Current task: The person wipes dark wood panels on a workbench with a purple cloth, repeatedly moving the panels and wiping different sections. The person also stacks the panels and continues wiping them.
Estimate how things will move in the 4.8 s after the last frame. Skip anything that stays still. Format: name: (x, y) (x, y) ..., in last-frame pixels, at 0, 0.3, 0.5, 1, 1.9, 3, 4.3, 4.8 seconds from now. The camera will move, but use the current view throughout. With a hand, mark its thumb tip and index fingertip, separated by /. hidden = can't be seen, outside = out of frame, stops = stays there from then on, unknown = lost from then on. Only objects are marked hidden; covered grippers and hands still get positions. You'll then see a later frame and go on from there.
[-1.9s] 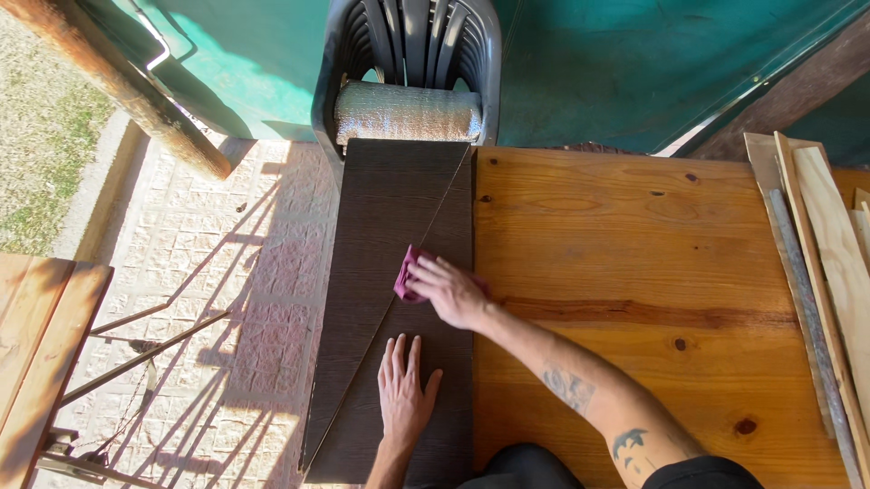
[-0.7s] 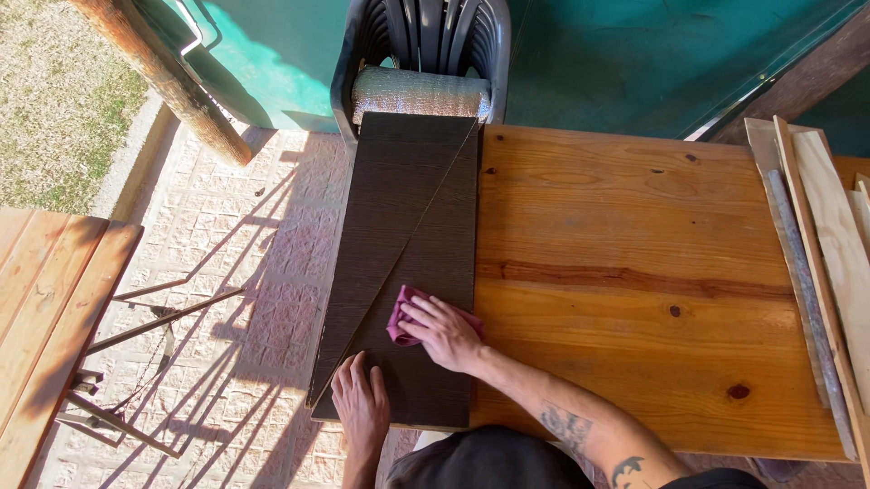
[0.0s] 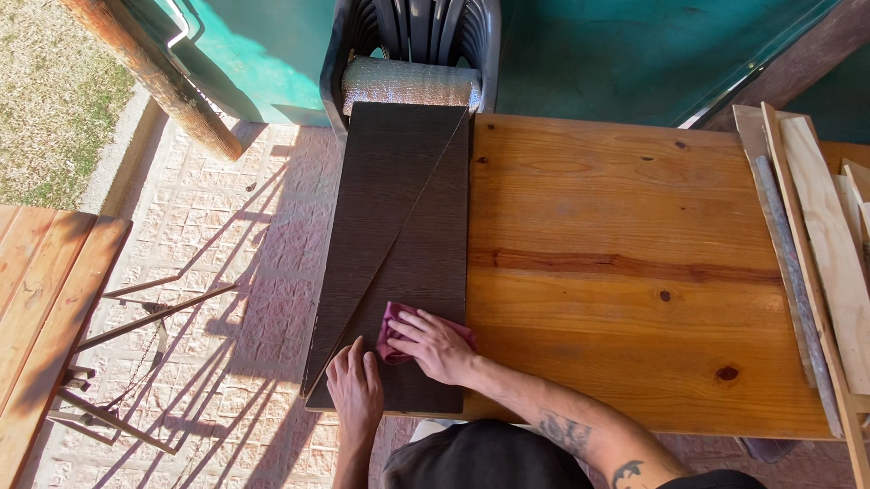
purple cloth: (400, 331) (415, 366) (427, 385) (500, 330) (853, 330) (863, 346) stops
left hand: (369, 356)/(360, 338) (372, 356)/(368, 340) (382, 354)/(377, 338) (465, 345)/(461, 323) (738, 351)/(736, 316) (673, 355)/(663, 325) (424, 298)/(408, 266) (439, 298)/(416, 265)
right hand: (412, 349)/(387, 340) (393, 404)/(376, 400) (433, 409)/(414, 407) (513, 351)/(493, 332) (853, 346)/(844, 322) (744, 353)/(728, 328) (448, 281)/(462, 250) (444, 283)/(462, 246)

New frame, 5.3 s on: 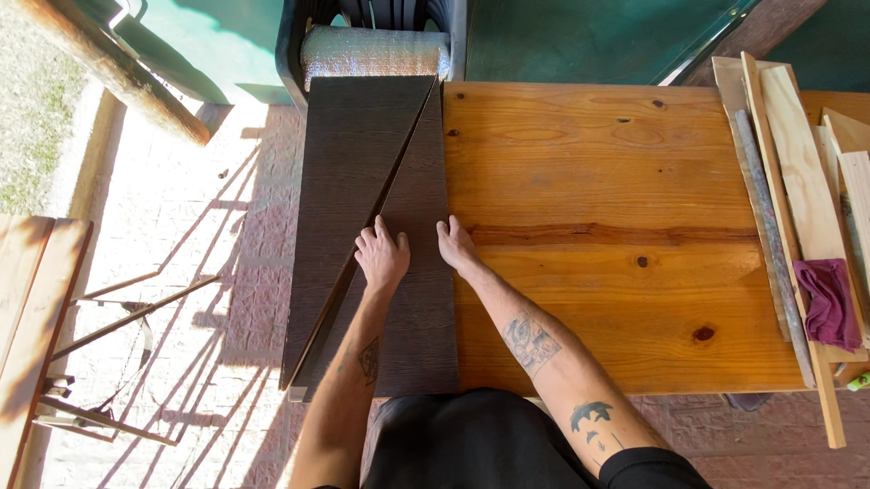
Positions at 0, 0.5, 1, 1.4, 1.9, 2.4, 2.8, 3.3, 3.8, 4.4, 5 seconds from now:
dark triangular wood panel: (409, 283) (447, 272) (521, 277) (630, 287) (689, 285) (697, 280) (693, 280) (693, 288) (686, 287) (690, 283) (714, 275)
left hand: (403, 236)/(377, 218) (428, 203)/(416, 193) (516, 202)/(508, 183) (615, 210)/(604, 194) (667, 228)/(652, 216) (676, 270)/(663, 251) (676, 272)/(654, 251) (668, 269)/(650, 256) (656, 264)/(645, 254) (657, 274)/(651, 252) (710, 339)/(704, 308)
right hand: (435, 218)/(449, 214) (487, 199)/(491, 196) (578, 207)/(576, 207) (714, 248)/(697, 239) (755, 258)/(745, 243) (742, 251)/(734, 237) (727, 261)/(736, 245) (723, 260)/(741, 239) (716, 260)/(736, 238) (722, 263)/(739, 241) (758, 339)/(753, 314)

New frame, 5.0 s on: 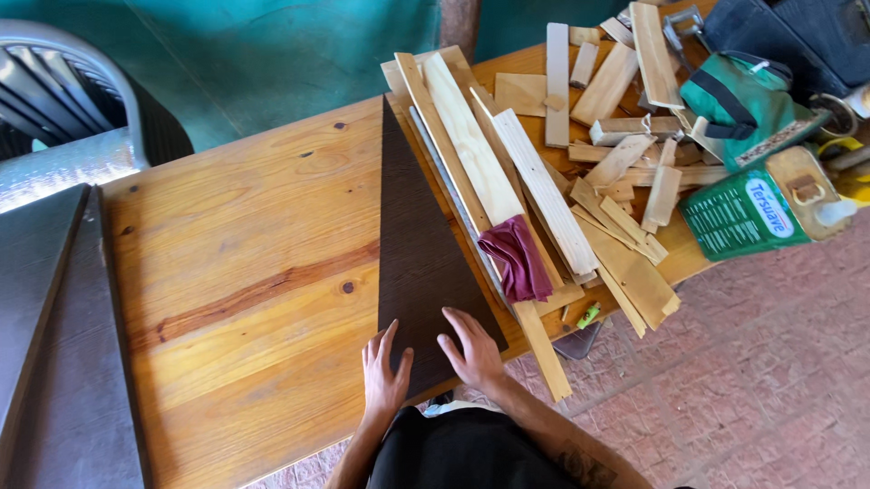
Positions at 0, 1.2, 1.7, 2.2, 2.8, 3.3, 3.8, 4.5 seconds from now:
purple cloth: (517, 258) (442, 305) (281, 375) (48, 467) outside outside outside outside
left hand: (408, 351)/(396, 321) (376, 358)/(356, 329) (247, 417)/(218, 394) outside/(0, 481) outside outside outside outside
right hand: (440, 335)/(444, 308) (452, 324)/(452, 301) (305, 387)/(288, 365) (89, 471)/(60, 452) outside outside outside outside

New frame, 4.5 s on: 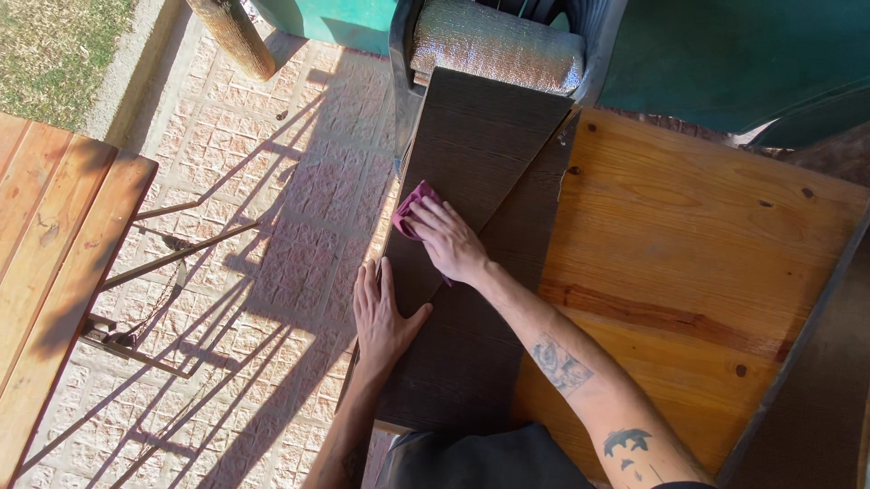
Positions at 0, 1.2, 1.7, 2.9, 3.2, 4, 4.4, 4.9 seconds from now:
purple cloth: (416, 209) (475, 151) (407, 189) (516, 109) (469, 90) (481, 85) (432, 183) (414, 167)
left hand: (432, 310)/(386, 259) (453, 252)/(442, 219) (452, 255)/(436, 225) (453, 250)/(439, 214) (452, 250)/(439, 214) (452, 250)/(438, 215) (452, 254)/(438, 218) (444, 264)/(428, 232)
right hand: (424, 240)/(405, 221) (477, 179)/(465, 158) (422, 217)/(403, 202) (519, 131)/(508, 118) (471, 116)/(458, 99) (471, 111)/(470, 84) (445, 215)/(424, 193) (421, 194)/(401, 176)

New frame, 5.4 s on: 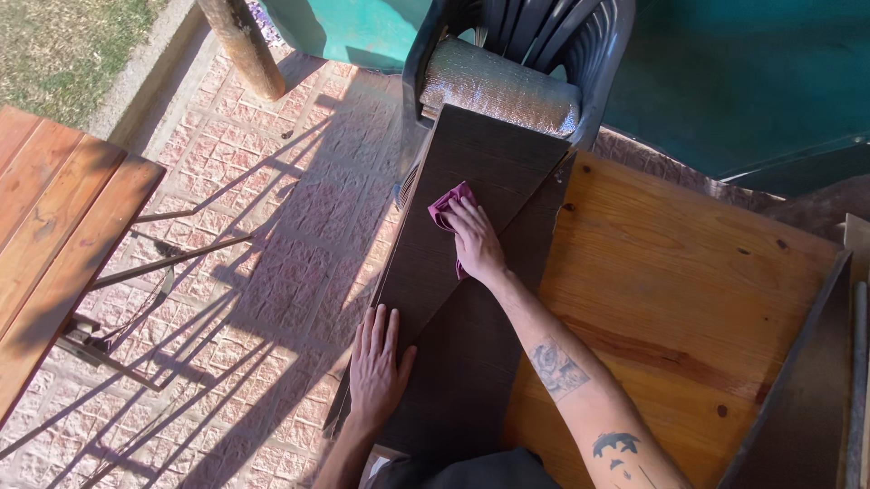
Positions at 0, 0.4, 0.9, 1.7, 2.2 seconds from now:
purple cloth: (451, 206) (388, 315) (393, 296) (371, 359) (497, 385)
left hand: (413, 347)/(396, 311) (399, 366)/(359, 331) (391, 381)/(346, 343) (383, 396)/(342, 354) (465, 408)/(460, 372)
right hand: (458, 230)/(442, 211) (409, 333)/(380, 326) (409, 320)/(386, 310) (389, 383)/(359, 379) (504, 417)/(486, 393)

